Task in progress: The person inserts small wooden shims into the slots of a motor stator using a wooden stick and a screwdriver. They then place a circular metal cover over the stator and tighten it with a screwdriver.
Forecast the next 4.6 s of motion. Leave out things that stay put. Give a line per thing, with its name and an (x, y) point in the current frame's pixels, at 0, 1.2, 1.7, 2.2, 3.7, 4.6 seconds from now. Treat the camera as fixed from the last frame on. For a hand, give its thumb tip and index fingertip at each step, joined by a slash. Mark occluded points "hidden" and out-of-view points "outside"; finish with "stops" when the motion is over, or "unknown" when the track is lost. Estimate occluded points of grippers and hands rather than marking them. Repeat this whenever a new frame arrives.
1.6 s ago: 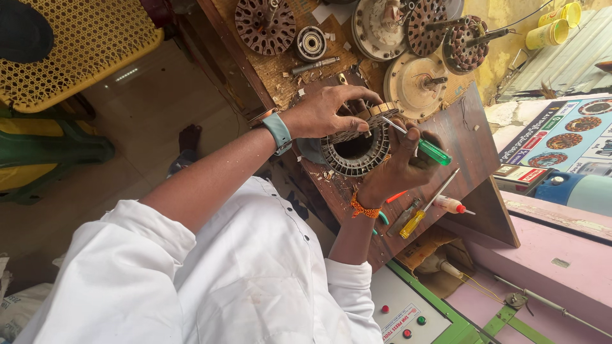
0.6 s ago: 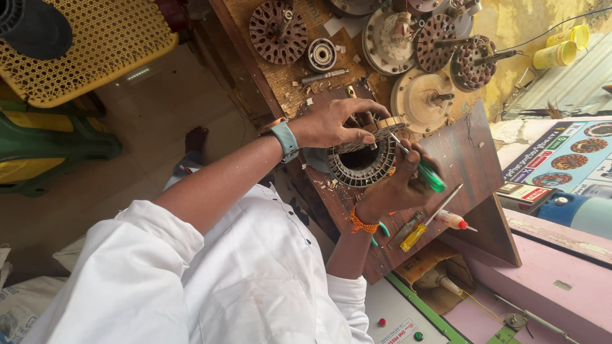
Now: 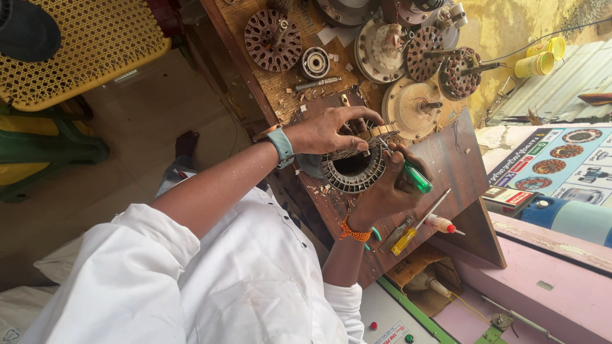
slotted stator disc with shaft: (371, 137) (369, 136) (368, 138) (364, 147) (363, 151) (371, 152)
green-handled screwdriver: (411, 173) (397, 169) (399, 191) (407, 202) (385, 184) (385, 184)
left hand: (369, 153)/(382, 119) (367, 151)/(378, 120) (349, 160)/(360, 127) (376, 137)/(385, 92) (332, 164)/(335, 140) (360, 153)/(361, 137)
right hand: (401, 152)/(409, 155) (383, 154)/(391, 152) (396, 181)/(395, 177) (414, 201)/(405, 196) (405, 239)/(405, 235) (426, 244)/(426, 238)

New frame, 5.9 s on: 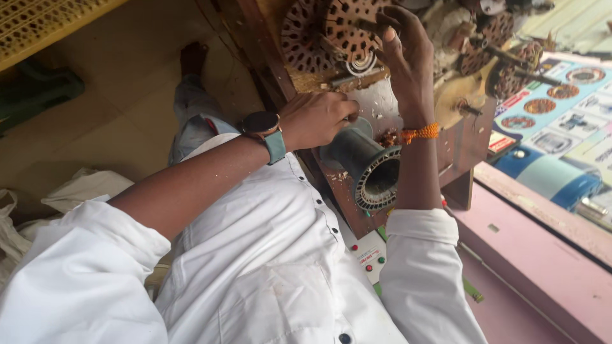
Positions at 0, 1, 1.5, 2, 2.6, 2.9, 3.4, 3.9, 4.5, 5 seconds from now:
slotted stator disc with shaft: (356, 24) (359, 43) stops
slotted stator disc with shaft: (485, 44) (485, 44) (485, 44) (485, 44) (485, 44) (474, 48) (468, 62) (493, 76) outside outside
cream round metal motor cover with shaft: (459, 103) (439, 102) (469, 159) (450, 186) (418, 168) stops
left hand: (347, 126)/(350, 121) (355, 159)/(352, 142) (387, 130)/(397, 106) (397, 102)/(394, 99) (366, 141)/(365, 136) (344, 136)/(343, 132) (346, 127)/(332, 125) (330, 123)/(327, 118) (321, 122)/(323, 109) (334, 139)/(334, 136)
right hand: (392, 37)/(395, 19) (462, 97)/(455, 105) (505, 167)/(492, 181) (504, 194)/(491, 204) (492, 99)/(492, 94) (499, 66)/(509, 63) (501, 67)/(508, 70) (531, 89)/(541, 91) outside (574, 194)/(578, 191)

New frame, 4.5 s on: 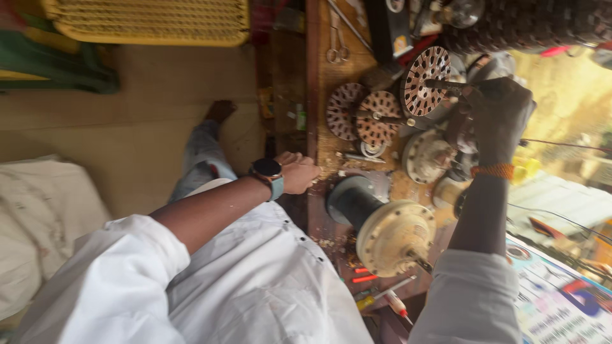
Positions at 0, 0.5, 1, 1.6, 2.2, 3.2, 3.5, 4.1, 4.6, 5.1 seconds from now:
slotted stator disc with shaft: (427, 81) (377, 95) hidden hidden hidden hidden hidden hidden hidden hidden
green-handled screwdriver: (357, 259) (357, 259) (357, 259) (357, 259) (357, 259) (363, 274) (368, 274) (375, 280) (377, 282) (374, 290)
cream round metal motor cover with shaft: (396, 238) (396, 238) (396, 238) (370, 240) (373, 235) (377, 238) (377, 241) stops
left hand: (309, 185)/(315, 175) (320, 197)/(320, 195) (377, 265)/(401, 248) (367, 236)/(402, 262) (377, 243)/(400, 238) (379, 248)/(401, 241) (380, 251)/(401, 243) (382, 254)/(400, 244) (383, 258)/(402, 246) (382, 260)/(403, 249)
right hand: (470, 89)/(480, 84) (526, 308)/(528, 307) outside (340, 292)/(341, 289) (356, 264)/(362, 263) (364, 266)/(371, 262) (368, 270)/(373, 259) (375, 274)/(380, 267) (387, 282)/(393, 274) (376, 280)/(373, 278)

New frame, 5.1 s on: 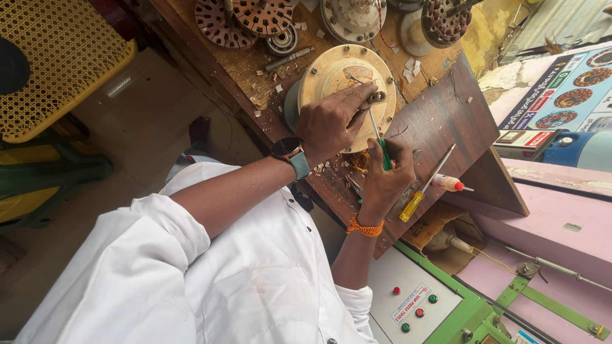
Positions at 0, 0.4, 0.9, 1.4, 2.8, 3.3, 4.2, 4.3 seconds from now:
green-handled screwdriver: (382, 150) (377, 144) (381, 149) (372, 149) (374, 150) (377, 154) (367, 153) (372, 145)
right hand: (374, 137)/(380, 144) (375, 137)/(378, 140) (374, 135)/(380, 145) (381, 141)/(364, 152) (389, 144)/(368, 148) (370, 141)/(377, 150) (383, 145)/(360, 158) (375, 143)/(366, 154)

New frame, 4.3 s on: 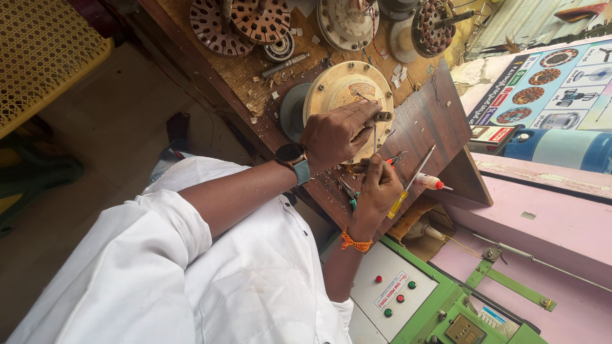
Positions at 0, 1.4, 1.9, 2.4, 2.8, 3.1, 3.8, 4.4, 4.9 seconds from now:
green-handled screwdriver: (373, 159) (372, 164) (383, 144) (387, 154) (411, 138) (410, 158) (432, 234) (435, 248) (396, 211)
cream round metal motor cover with shaft: (348, 111) (349, 111) (350, 110) (351, 110) (351, 113) (352, 115) (352, 125) stops
small metal clamp bracket: hidden hidden hidden hidden hidden hidden (414, 198) (414, 236) (389, 201)
left hand: (369, 130)/(377, 104) (371, 131)/(378, 104) (370, 132)/(379, 102) (365, 131)/(380, 103) (371, 125)/(368, 106) (371, 138)/(369, 110) (388, 186)/(394, 168) (386, 226)/(410, 212) (369, 130)/(391, 110)
right hand: (374, 155)/(363, 164) (364, 150)/(370, 156) (377, 130)/(371, 127) (407, 140)/(399, 142) (403, 110)/(395, 114) (398, 130)/(390, 132) (391, 184)/(398, 183) (390, 221)/(394, 210) (382, 192)/(397, 195)

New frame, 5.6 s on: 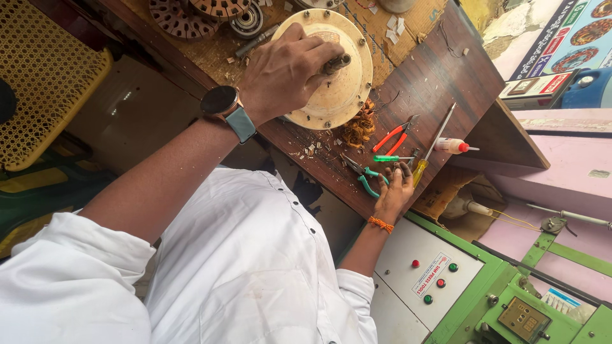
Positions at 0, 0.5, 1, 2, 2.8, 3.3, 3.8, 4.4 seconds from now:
cream round metal motor cover with shaft: (320, 69) (322, 67) (320, 79) (321, 74) (326, 76) (325, 80) (337, 78) (332, 76)
long yellow-handled screwdriver: (423, 163) (423, 163) (423, 163) (523, 226) (461, 150) (448, 144) (457, 116) (408, 104)
left hand: (326, 78)/(338, 52) (324, 71)/(319, 49) (331, 82)/(331, 54) (312, 132)/(318, 119) (337, 133)/(338, 122) (341, 137)/(335, 124) outside/(344, 10) (332, 10)/(327, 13)
right hand: (399, 169)/(401, 162) (381, 180)/(379, 175) (398, 191)/(397, 185) (589, 246)/(595, 238) outside/(585, 120) outside/(571, 114) outside/(589, 123) outside/(551, 88)

